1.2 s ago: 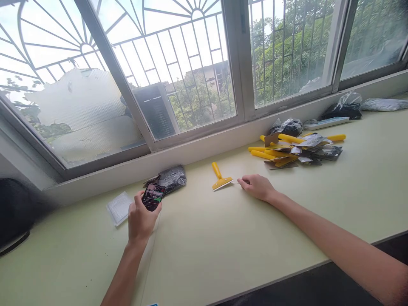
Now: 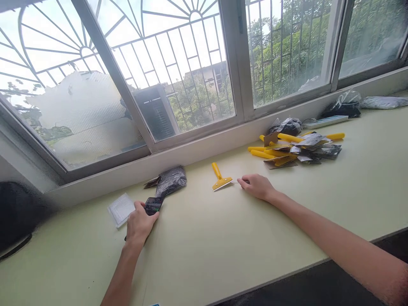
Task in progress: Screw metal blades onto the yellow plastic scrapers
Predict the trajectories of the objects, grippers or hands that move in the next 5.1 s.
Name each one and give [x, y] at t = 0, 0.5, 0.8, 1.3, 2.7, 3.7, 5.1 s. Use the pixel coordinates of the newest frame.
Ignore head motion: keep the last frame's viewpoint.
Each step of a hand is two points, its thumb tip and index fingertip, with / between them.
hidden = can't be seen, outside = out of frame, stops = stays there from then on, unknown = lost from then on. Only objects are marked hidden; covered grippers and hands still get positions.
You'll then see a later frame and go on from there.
black smartphone: [149, 212] [144, 217] [142, 224] stops
yellow plastic scraper: [220, 177] [220, 177] [220, 177] [240, 182] [220, 190] [217, 197] [225, 197]
small thin screwdriver: [240, 182] [264, 181] [272, 183] [268, 179] [265, 171] [250, 177] [243, 171]
cardboard packaging card: [152, 183] [152, 183] [152, 183] [152, 183] [152, 183] hidden [213, 166]
left hand: [156, 210]/[144, 205] [152, 210]/[135, 209] [199, 192]/[190, 181] [243, 191]/[238, 192] [226, 208]/[221, 195] unknown
right hand: [239, 180]/[245, 189] [266, 179]/[270, 186] [276, 184]/[278, 186] [268, 180]/[269, 180] [265, 173]/[262, 174] [255, 171]/[252, 175] [244, 167]/[244, 172]

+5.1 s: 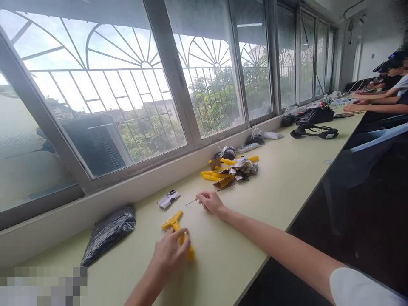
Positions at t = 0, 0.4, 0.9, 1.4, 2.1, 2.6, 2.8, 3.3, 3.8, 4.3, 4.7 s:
yellow plastic scraper: [180, 235] [171, 240] [174, 240] [173, 241] [174, 237] [179, 237] [183, 238] [181, 243] [183, 258] [182, 253] [174, 249]
small thin screwdriver: [196, 200] [185, 195] [167, 193] [132, 203] [204, 196] [203, 200] [210, 194] [206, 198] [198, 213] [193, 210] [190, 218]
cardboard packaging card: [168, 200] [168, 200] [157, 200] [112, 212] [116, 211] stops
left hand: [186, 238]/[189, 233] [169, 253]/[180, 248] [171, 259]/[179, 252] [174, 264]/[178, 257] [177, 243]/[174, 243] [187, 230]/[186, 225] [192, 229]/[189, 221] [190, 223]/[192, 230] [194, 230]/[191, 227] [187, 229]/[182, 227] [178, 228]/[174, 225]
right hand: [196, 196]/[197, 201] [184, 192]/[184, 195] [165, 190]/[165, 193] [129, 201]/[130, 200] [204, 185]/[208, 194] [207, 182]/[209, 191] [214, 179]/[214, 187] [209, 185]/[210, 189] [199, 194]/[201, 205] [192, 202]/[194, 209] [193, 219]/[193, 223]

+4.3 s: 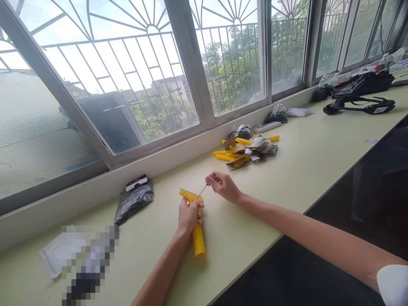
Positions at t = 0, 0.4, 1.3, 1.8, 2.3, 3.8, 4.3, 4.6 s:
yellow plastic scraper: [196, 221] [188, 217] [187, 218] [187, 216] [187, 217] [178, 213] [176, 215] [181, 220]
small thin screwdriver: [207, 185] [203, 193] [205, 194] [204, 195] [205, 194] [198, 193] [199, 191] [203, 196]
left hand: [200, 201]/[196, 200] [192, 200]/[188, 198] [193, 203]/[190, 199] [195, 205]/[192, 200] [196, 203]/[193, 200] [187, 195]/[185, 192] [187, 197]/[191, 187] [190, 203]/[190, 203]
right hand: [206, 178]/[208, 184] [206, 194]/[206, 197] [206, 195]/[211, 197] [205, 194]/[215, 198] [205, 192]/[212, 199] [198, 193]/[203, 202] [200, 194]/[212, 201] [205, 198]/[210, 201]

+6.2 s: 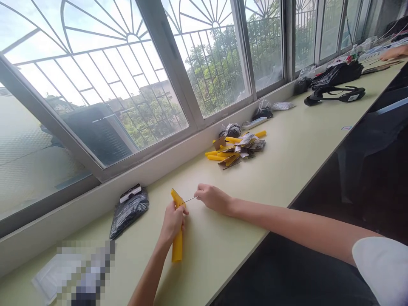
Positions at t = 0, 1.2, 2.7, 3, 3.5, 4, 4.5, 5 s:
left hand: [186, 208]/[185, 204] [186, 208]/[185, 203] [185, 208]/[184, 205] [185, 208]/[184, 206] [185, 208]/[184, 205] [186, 208]/[184, 205] [186, 209]/[184, 205] [179, 211]/[175, 205]
right hand: [198, 198]/[197, 201] [197, 199]/[198, 201] [198, 196]/[200, 200] [201, 197]/[200, 199] [200, 194]/[201, 198] [199, 194]/[200, 197] [200, 193]/[201, 197] [199, 190]/[201, 192]

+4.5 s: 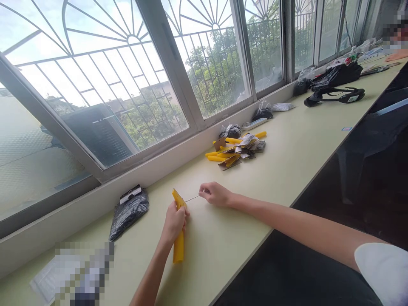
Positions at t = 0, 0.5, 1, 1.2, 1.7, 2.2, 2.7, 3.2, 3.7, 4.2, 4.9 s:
yellow plastic scraper: [179, 224] [173, 229] [166, 226] [173, 221] [180, 215] [182, 213] [183, 213] [165, 218] [174, 219] stops
small thin screwdriver: [198, 196] [198, 191] [197, 194] [201, 187] [196, 193] [198, 190] [199, 191] [195, 191] [193, 195] stops
left hand: [186, 210]/[185, 206] [180, 212]/[176, 206] [175, 207]/[171, 204] [178, 207]/[176, 201] [183, 214]/[182, 209] [183, 214]/[184, 211] [185, 215]/[184, 211] [170, 202]/[164, 203] [182, 202]/[178, 203] stops
right hand: [200, 194]/[201, 197] [200, 191]/[202, 193] [200, 193]/[200, 197] [203, 187]/[203, 191] [197, 194]/[195, 196] [198, 188]/[199, 192] [199, 190]/[198, 193] [197, 190]/[197, 193] [194, 195]/[193, 200] [195, 196]/[194, 201] [193, 195]/[196, 203]

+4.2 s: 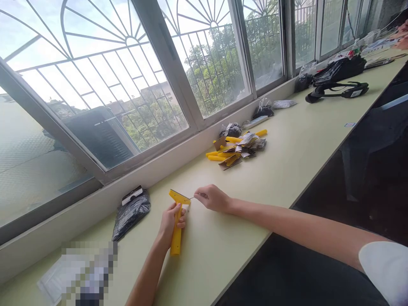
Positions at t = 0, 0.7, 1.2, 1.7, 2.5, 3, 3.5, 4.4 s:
yellow plastic scraper: [177, 221] [178, 219] [178, 218] [174, 221] [158, 220] [161, 220] [178, 227] [188, 230]
small thin screwdriver: [194, 196] [194, 196] [187, 194] [193, 189] [197, 201] [187, 198] [200, 186] [198, 193]
left hand: [184, 204]/[182, 204] [185, 203]/[182, 205] [184, 203]/[181, 205] [179, 204]/[178, 205] [157, 205]/[156, 208] [161, 204]/[159, 209] [187, 207]/[187, 202] [193, 211]/[187, 198]
right hand: [196, 196]/[195, 201] [193, 195]/[196, 203] [188, 196]/[192, 203] [194, 187]/[196, 192] [198, 197]/[198, 201] [187, 197]/[187, 197] [203, 181]/[203, 186] [198, 188]/[199, 194]

